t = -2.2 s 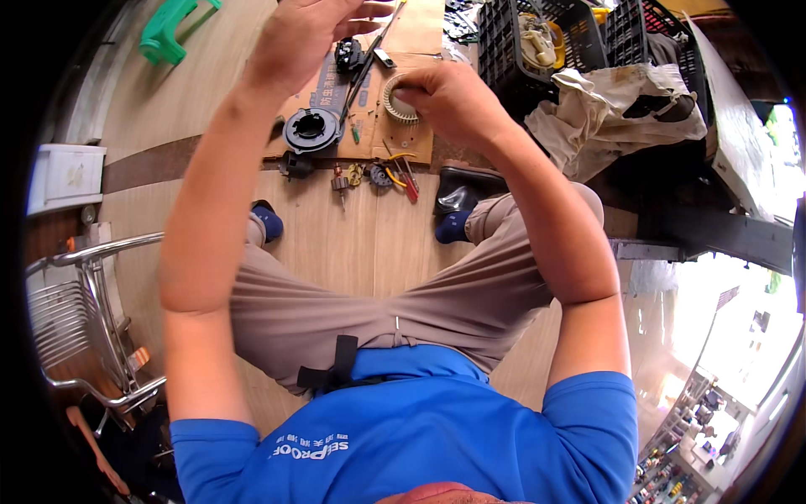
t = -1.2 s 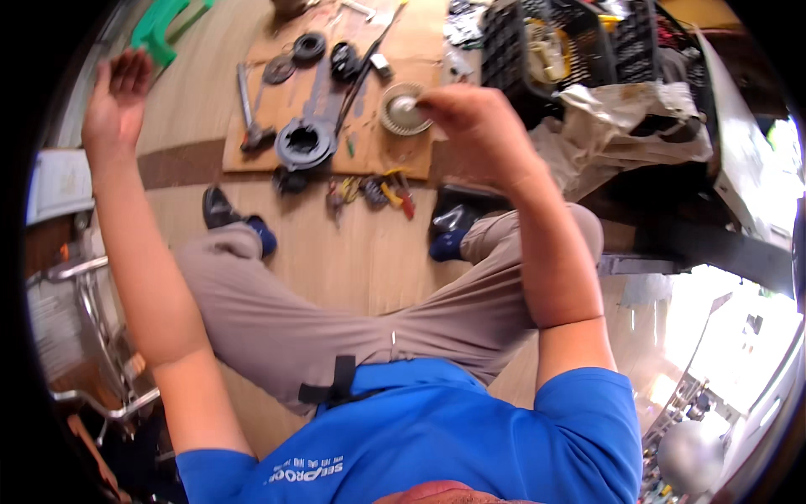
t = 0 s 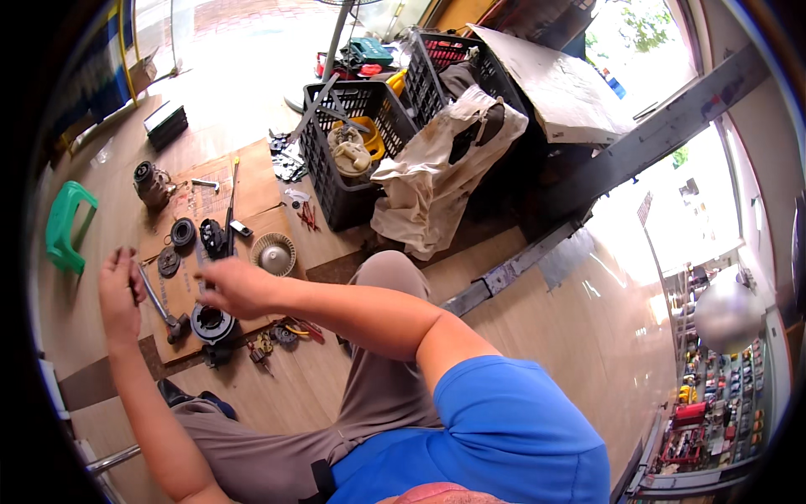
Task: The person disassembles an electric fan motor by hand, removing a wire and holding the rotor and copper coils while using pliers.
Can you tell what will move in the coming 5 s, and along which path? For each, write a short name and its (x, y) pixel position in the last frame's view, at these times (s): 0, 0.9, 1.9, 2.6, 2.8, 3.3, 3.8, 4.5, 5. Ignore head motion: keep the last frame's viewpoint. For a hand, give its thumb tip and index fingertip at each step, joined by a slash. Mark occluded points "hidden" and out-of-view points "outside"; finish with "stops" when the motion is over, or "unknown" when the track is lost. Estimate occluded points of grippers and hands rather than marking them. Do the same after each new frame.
thin copper wire: hidden (177, 248) (188, 257) (189, 257) (190, 257) (197, 251) (200, 256) (209, 252) (209, 254)
left hand: (125, 248)/(133, 250) (174, 249)/(183, 253) (174, 263)/(180, 269) (177, 266)/(183, 277) (181, 267)/(186, 277) (191, 267)/(196, 273) (199, 270)/(205, 270) (204, 271)/(211, 270) (206, 271)/(213, 273)
right hand: (207, 304)/(206, 286) (189, 222)/(190, 246) (196, 241)/(197, 247) (195, 245)/(194, 248) (196, 242)/(197, 249) (201, 226)/(202, 246) (200, 236)/(202, 256) (205, 235)/(206, 254) (207, 231)/(208, 250)

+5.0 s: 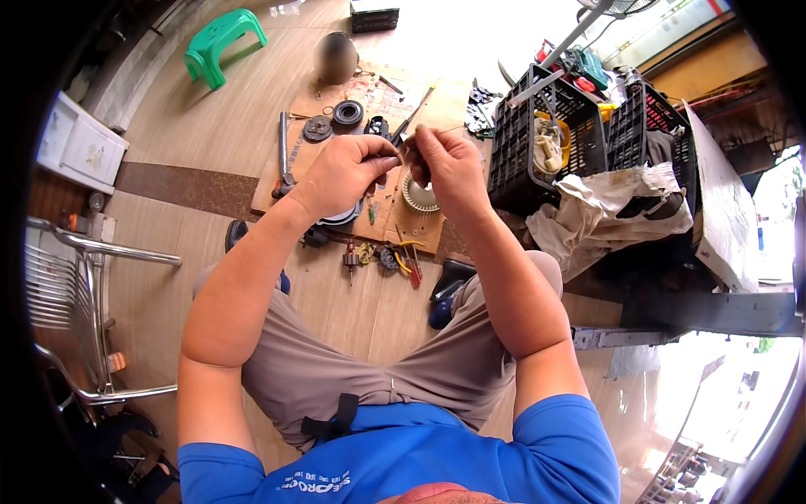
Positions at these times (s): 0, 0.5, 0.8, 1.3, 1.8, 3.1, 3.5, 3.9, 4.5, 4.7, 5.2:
thin copper wire: (408, 149) (409, 146) (408, 148) (422, 135) (420, 146) (282, 156) (363, 140) (347, 145) (349, 144) (350, 153) (382, 166)
small dark piece of sandpaper: (414, 157) (425, 152) (423, 154) (450, 135) (442, 141) hidden (364, 181) (361, 187) hidden hidden hidden
left hand: (393, 162)/(397, 167) (391, 158)/(393, 167) (392, 161)/(395, 168) (391, 155)/(396, 160) (401, 164)/(406, 171) (214, 75)/(226, 72) (343, 102)/(359, 106) (334, 96)/(356, 99) (342, 99)/(356, 106) (349, 116)/(357, 128) (378, 163)/(375, 174)
right hand: (422, 128)/(409, 144) (424, 128)/(416, 139) (418, 131)/(410, 142) (453, 112)/(442, 122) (449, 119)/(434, 130) (370, 263)/(361, 248) (371, 169)/(358, 163) (362, 185)/(356, 187) (360, 193)/(359, 189) (352, 194)/(353, 187) (387, 182)/(392, 173)

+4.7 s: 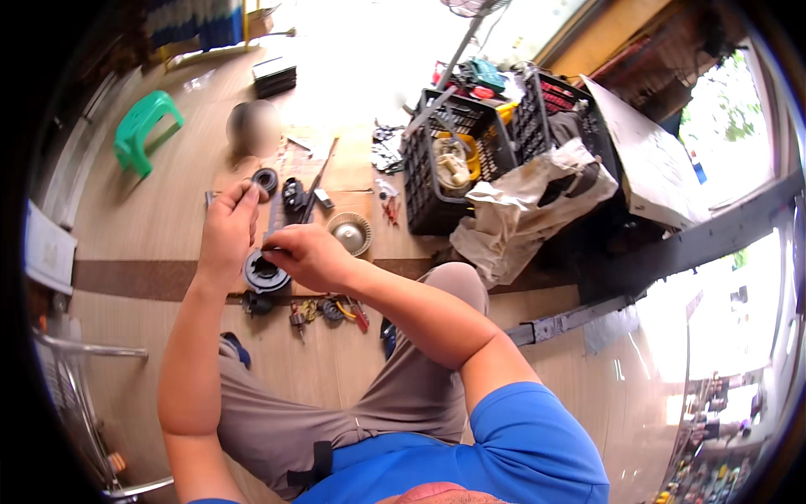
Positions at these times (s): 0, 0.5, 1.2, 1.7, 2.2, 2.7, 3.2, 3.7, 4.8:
thin copper wire: (261, 220) (291, 226) (301, 240) (303, 230) (278, 204) (255, 217) (259, 217) (271, 222) (305, 233)
small dark piece of sandpaper: hidden hidden hidden hidden (292, 228) (275, 259) hidden hidden (306, 244)
left hand: (254, 188)/(263, 197) (287, 224)/(288, 234) (294, 241)/(295, 253) (298, 234)/(297, 235) (264, 190)/(274, 197) (237, 177)/(251, 179) (249, 173)/(259, 189) (256, 184)/(266, 202) (305, 234)/(309, 253)
right hand: (270, 257)/(271, 250) (298, 239)/(301, 231) (304, 248)/(307, 238) (311, 232)/(312, 226) (288, 213)/(282, 220) (268, 241)/(268, 259) (268, 257)/(268, 256) (286, 257)/(286, 251) (309, 236)/(313, 229)

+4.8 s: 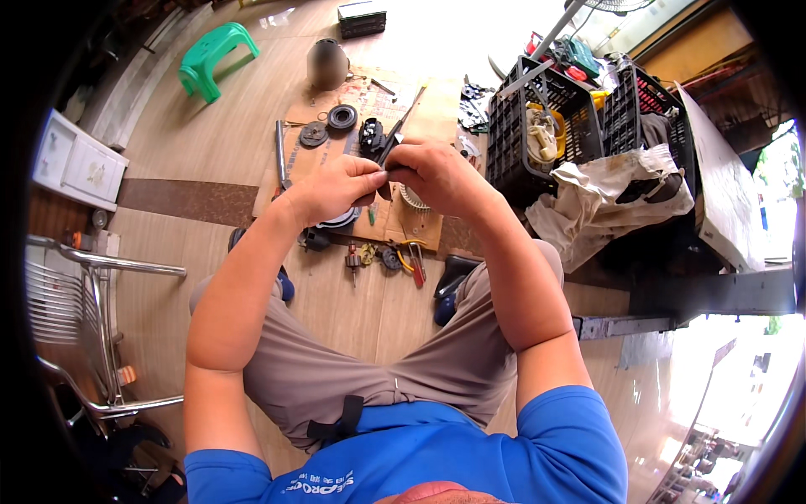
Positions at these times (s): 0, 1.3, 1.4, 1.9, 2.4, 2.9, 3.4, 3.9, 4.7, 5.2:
thin copper wire: (387, 173) (393, 152) (394, 153) (350, 146) (328, 151) (332, 158) (372, 161) (389, 164) (380, 152) (383, 143)
small dark piece of sandpaper: (387, 184) hidden hidden (361, 187) (363, 186) (365, 185) (366, 184) (388, 179) (389, 154) (391, 146)
left hand: (387, 173)/(388, 194) (390, 160)/(386, 160) (391, 160)/(388, 159) (333, 115)/(349, 124) (310, 95)/(319, 116) (310, 102)/(323, 118) (374, 144)/(377, 165) (387, 164)/(386, 189) (372, 152)/(373, 164) (374, 142)/(379, 159)
right hand: (392, 177)/(396, 170) (399, 154)/(403, 152) (399, 154)/(402, 149) (358, 168)/(353, 182) (337, 193)/(336, 205) (353, 203)/(353, 202) (373, 196)/(378, 185) (396, 168)/(399, 158) (390, 157)/(390, 154) (393, 148)/(392, 148)

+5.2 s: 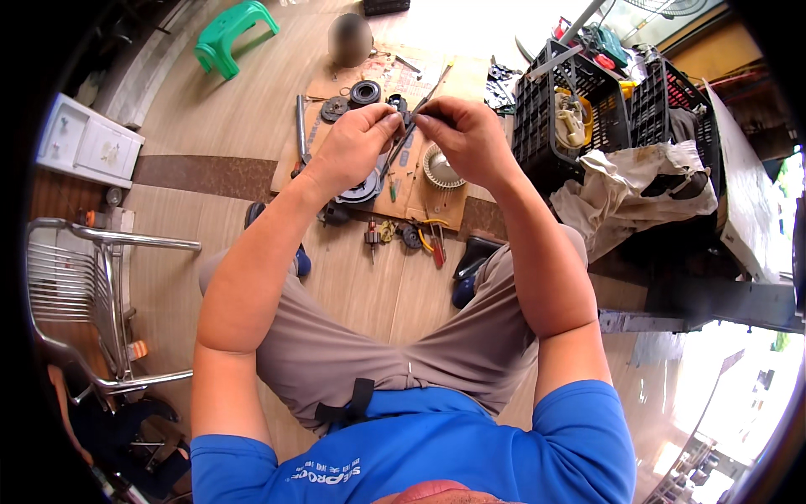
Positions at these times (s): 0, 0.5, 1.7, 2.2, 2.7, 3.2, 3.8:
thin copper wire: (408, 116) (398, 107) (343, 139) (341, 145) (289, 152) (339, 130) (361, 120)
small dark piece of sandpaper: (416, 118) (403, 117) (360, 168) (343, 187) (349, 206) (360, 161) (377, 157)
left hand: (398, 114)/(403, 132) (390, 103)/(400, 120) (322, 56)/(346, 81) (314, 49)/(335, 75) (216, 45)/(241, 57) (304, 57)/(345, 69) (337, 70)/(350, 94)
right hand: (418, 121)/(417, 121) (407, 115)/(402, 124) (361, 165)/(353, 185) (353, 177)/(341, 194) (351, 213)/(353, 219) (362, 169)/(349, 164) (377, 163)/(378, 154)

